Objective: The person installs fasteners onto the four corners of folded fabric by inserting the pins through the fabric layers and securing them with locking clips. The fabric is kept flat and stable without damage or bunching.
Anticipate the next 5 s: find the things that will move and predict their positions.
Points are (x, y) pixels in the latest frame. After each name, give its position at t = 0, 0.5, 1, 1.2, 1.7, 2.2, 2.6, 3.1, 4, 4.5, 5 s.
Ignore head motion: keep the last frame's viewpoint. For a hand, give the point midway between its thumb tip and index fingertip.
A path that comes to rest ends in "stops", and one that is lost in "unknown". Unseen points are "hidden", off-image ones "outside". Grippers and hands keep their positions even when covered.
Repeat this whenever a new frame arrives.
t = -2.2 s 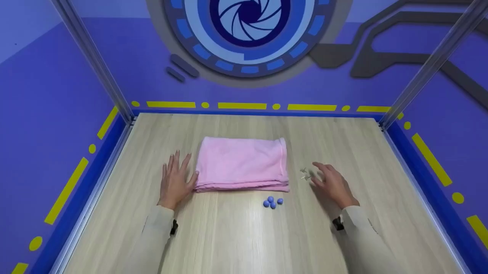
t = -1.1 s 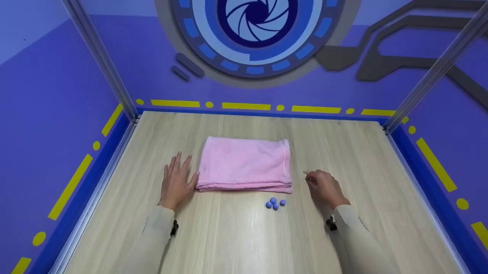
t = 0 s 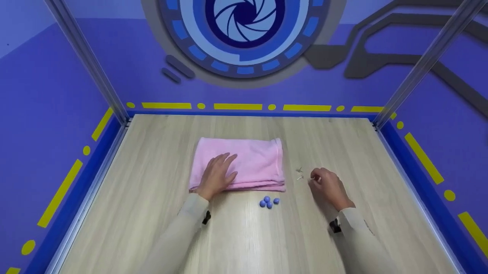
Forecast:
small clear-headed pin: hidden (318, 180) (322, 182) (322, 182) hidden hidden hidden hidden (293, 174) (286, 173) (278, 169)
left hand: (239, 166) (256, 172) (271, 176) (274, 178) (274, 181) (275, 181) (276, 180) (275, 175) (275, 176) (276, 171) (275, 167)
right hand: (314, 182) (317, 183) (320, 185) (320, 185) (320, 185) (320, 186) (318, 184) (310, 182) (294, 177) (289, 176) (282, 167)

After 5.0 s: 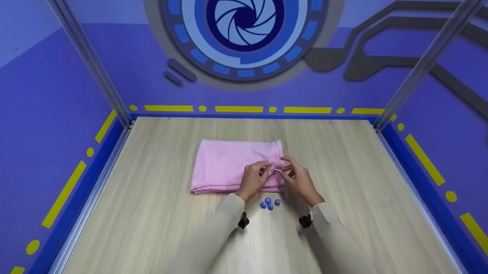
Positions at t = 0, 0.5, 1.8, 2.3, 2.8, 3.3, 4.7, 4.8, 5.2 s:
left hand: (275, 168) (274, 168) (275, 169) (273, 171) (274, 177) (282, 202) (281, 188) (278, 182) (265, 171)

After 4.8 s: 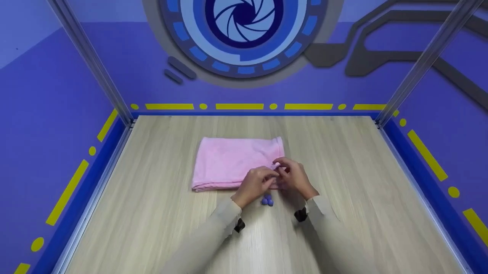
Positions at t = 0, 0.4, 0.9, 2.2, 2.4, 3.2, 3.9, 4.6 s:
left hand: (279, 179) (265, 168) (267, 167) stops

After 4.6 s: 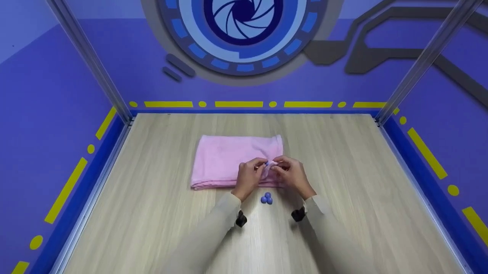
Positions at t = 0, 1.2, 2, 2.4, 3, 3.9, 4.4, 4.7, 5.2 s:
left hand: (269, 165) (274, 175) (250, 146) (235, 142) (232, 149) (226, 148) (226, 150) (224, 156) (220, 160)
right hand: (275, 168) (277, 166) (290, 167) (292, 169) (294, 172) (304, 166) (304, 173) (303, 174) (305, 178)

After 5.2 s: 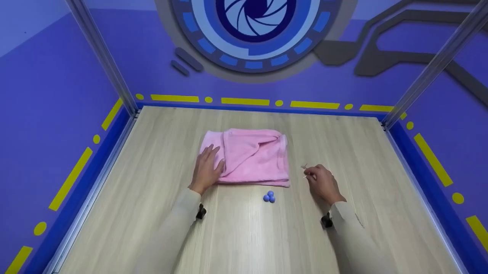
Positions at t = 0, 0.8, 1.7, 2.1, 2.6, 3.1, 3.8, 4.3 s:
left hand: (224, 157) (242, 156) (273, 182) (277, 186) (280, 183) (285, 190) (284, 186) (281, 171)

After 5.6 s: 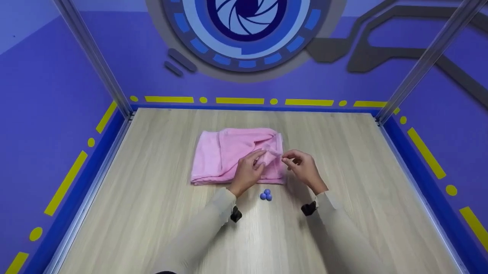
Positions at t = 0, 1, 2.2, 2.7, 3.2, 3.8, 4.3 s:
small clear-headed pin: (283, 158) (274, 154) hidden hidden hidden hidden hidden
left hand: (268, 159) (267, 158) (268, 160) (269, 161) (269, 162) (268, 176) (275, 197)
right hand: (285, 161) (276, 155) (272, 157) (271, 159) (270, 160) (272, 161) (273, 162)

